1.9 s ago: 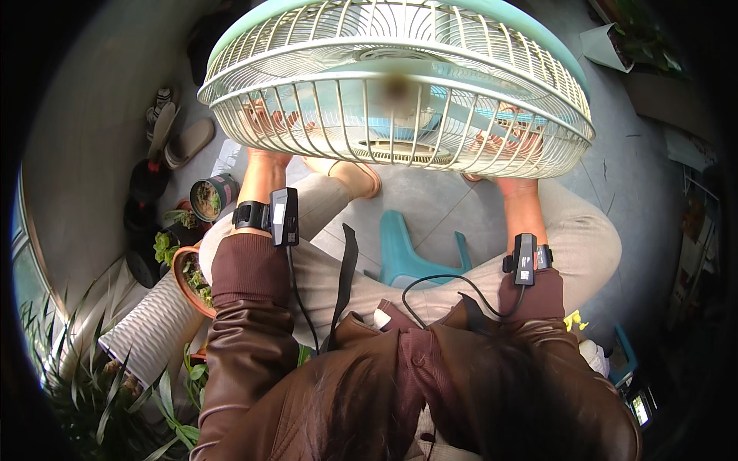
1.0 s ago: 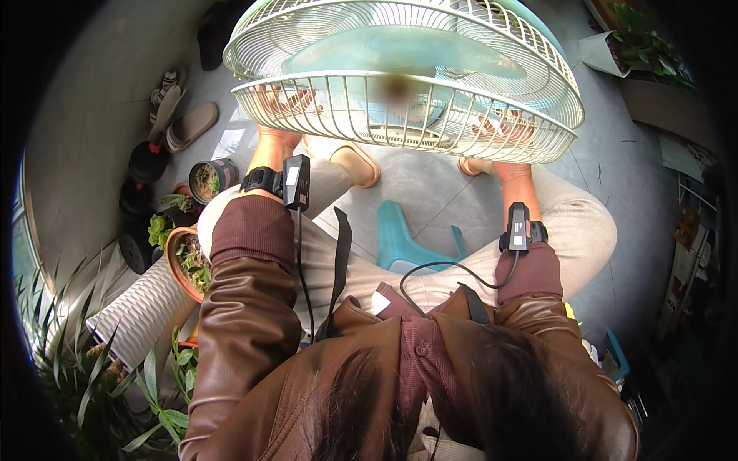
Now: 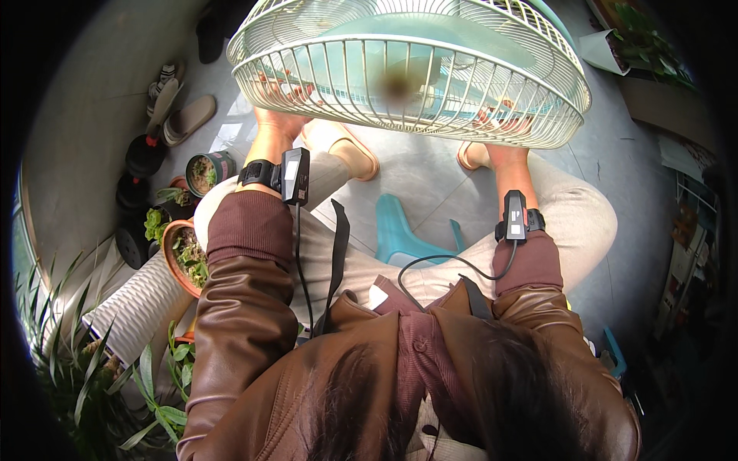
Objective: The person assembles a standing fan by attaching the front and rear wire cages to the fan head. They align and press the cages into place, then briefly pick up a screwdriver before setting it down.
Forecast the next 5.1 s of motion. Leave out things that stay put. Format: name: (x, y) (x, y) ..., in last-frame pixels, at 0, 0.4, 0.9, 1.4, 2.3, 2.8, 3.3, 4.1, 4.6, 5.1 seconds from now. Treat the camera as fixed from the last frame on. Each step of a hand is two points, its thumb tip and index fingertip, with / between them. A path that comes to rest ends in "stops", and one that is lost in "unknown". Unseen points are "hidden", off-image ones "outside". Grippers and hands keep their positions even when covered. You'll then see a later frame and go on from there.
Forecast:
white wire front fan cage: (406, 92) (401, 112) (405, 120) (408, 78) (413, 79) (413, 75) stops
left hand: (255, 76)/(287, 70) (254, 94)/(275, 74) (257, 83)/(287, 73) (257, 78)/(290, 74) stops
right hand: (512, 108)/(504, 96) (516, 110)/(505, 102) (517, 113)/(504, 107) (525, 114)/(507, 106) stops

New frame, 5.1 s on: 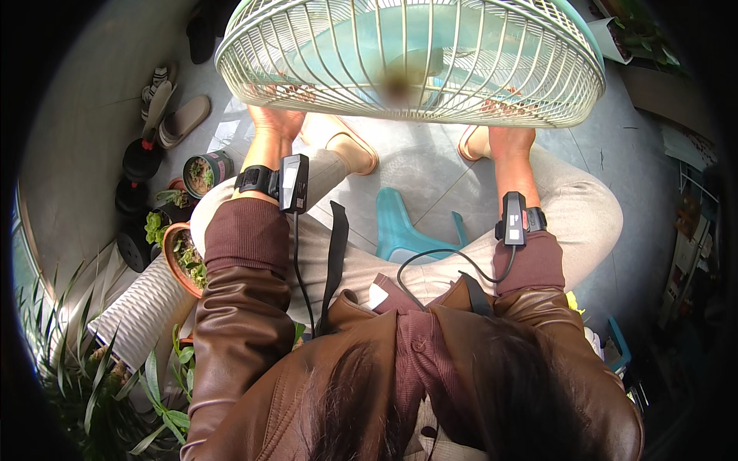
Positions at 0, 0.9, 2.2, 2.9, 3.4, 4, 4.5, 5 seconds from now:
white wire front fan cage: (409, 63) (408, 66) (404, 55) (402, 53) (405, 52) (397, 61) (395, 61) (391, 60)
left hand: (245, 74)/(287, 61) (247, 75)/(285, 59) (248, 74)/(273, 65) (231, 70)/(245, 62) (213, 57)/(241, 47) (232, 58)/(236, 52) (233, 58)/(232, 51) (218, 53)/(235, 45)
right hand: (526, 100)/(512, 88) (529, 99)/(513, 86) (532, 102)/(526, 86) (546, 96)/(540, 85) (558, 95)/(554, 79) (569, 90)/(565, 69) stops

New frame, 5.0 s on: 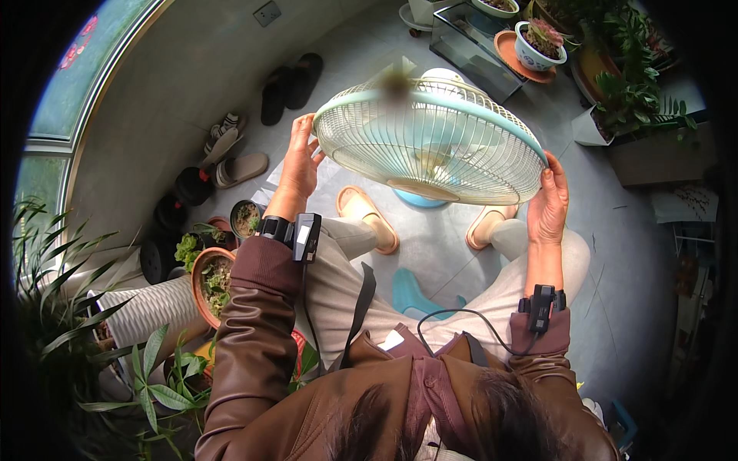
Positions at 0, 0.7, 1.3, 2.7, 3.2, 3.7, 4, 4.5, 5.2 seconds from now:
left hand: (308, 117)/(318, 116) (306, 128)/(317, 128) (311, 127)/(320, 127) (308, 122)/(330, 133) (301, 127)/(328, 134) stops

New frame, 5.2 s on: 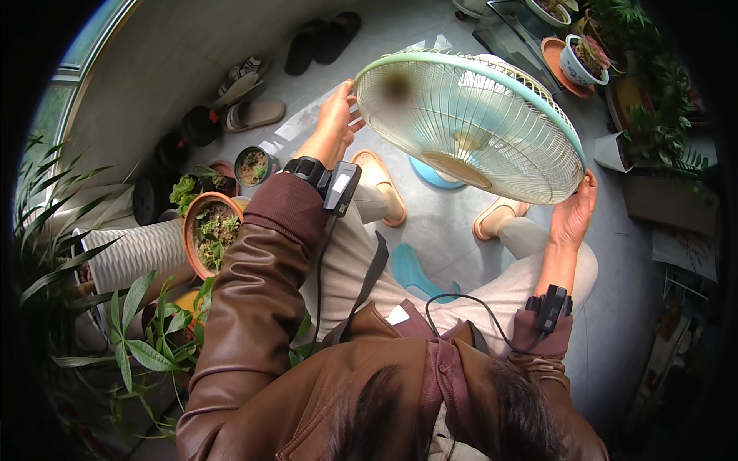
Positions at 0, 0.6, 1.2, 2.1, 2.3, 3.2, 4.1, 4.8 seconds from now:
white wire front fan cage: (467, 133) (468, 132) (468, 133) (468, 140) (428, 131) (367, 94) (403, 113) hidden
left hand: (346, 81)/(356, 86) (340, 81)/(352, 85) (341, 81)/(347, 88) (331, 83)/(340, 88) (319, 82)/(328, 84) (282, 74)/(288, 80) (302, 79)/(309, 85) unknown
right hand: (587, 180)/(584, 169) (584, 179)/(581, 168) (583, 180)/(582, 171) (578, 185)/(581, 171) (629, 227)/(635, 217) (457, 337)/(456, 334) (472, 346)/(468, 344) (470, 350)/(471, 352)

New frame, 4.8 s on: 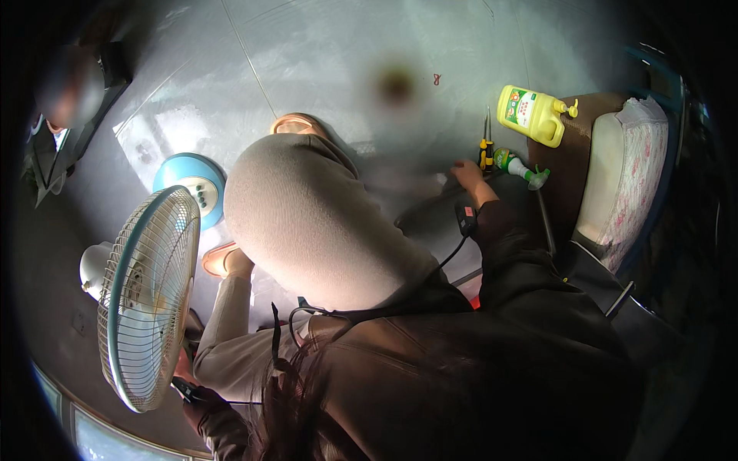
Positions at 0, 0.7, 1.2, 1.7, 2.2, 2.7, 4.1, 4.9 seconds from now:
white wire front fan cage: hidden hidden hidden hidden hidden hidden (133, 289) (155, 275)
yellow and black flathead screwdriver: (483, 150) (483, 150) (483, 150) (490, 149) (437, 146) (370, 103) (91, 178) (117, 162)

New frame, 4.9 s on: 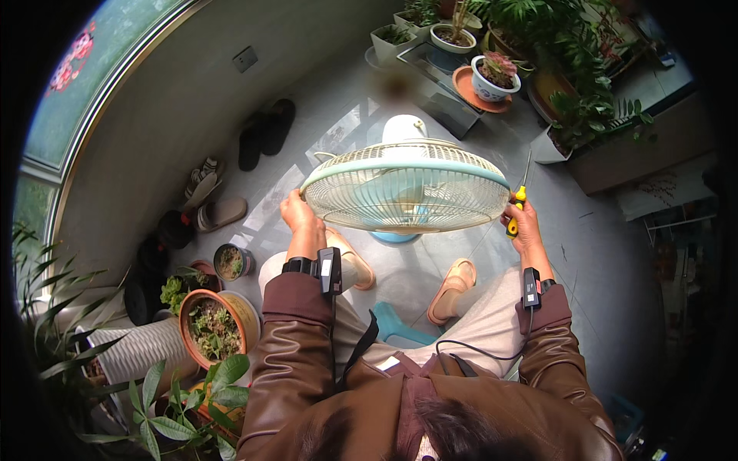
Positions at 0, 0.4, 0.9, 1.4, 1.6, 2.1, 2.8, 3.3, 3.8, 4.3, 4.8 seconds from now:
white wire front fan cage: (405, 199) (402, 204) (405, 201) (412, 190) (414, 188) (415, 187) (389, 175) (394, 171) (390, 168) (410, 179) (401, 176)
yellow and black flathead screwdriver: (521, 196) (512, 198) (520, 200) (524, 209) (522, 210) (521, 211) (574, 234) (549, 332) (538, 327) (529, 330) (526, 330)
left hand: (296, 189)/(299, 192) (284, 191)/(295, 187) (284, 174)/(291, 178) (312, 152)/(315, 158) (320, 152)/(321, 157) (323, 153)/(325, 157) (317, 153)/(320, 155) (322, 154)/(327, 154) (307, 147)/(313, 147) (322, 153)/(336, 153) (317, 151)/(324, 154)
right hand: (507, 206)/(507, 195) (501, 210)/(502, 200) (507, 213)/(511, 203) (513, 211)/(513, 208) (512, 208)/(513, 208) (513, 207)/(513, 209) (566, 228)/(566, 229) (548, 321)/(545, 322) (537, 319)/(533, 320) (527, 322)/(523, 325) (522, 322)/(518, 324)

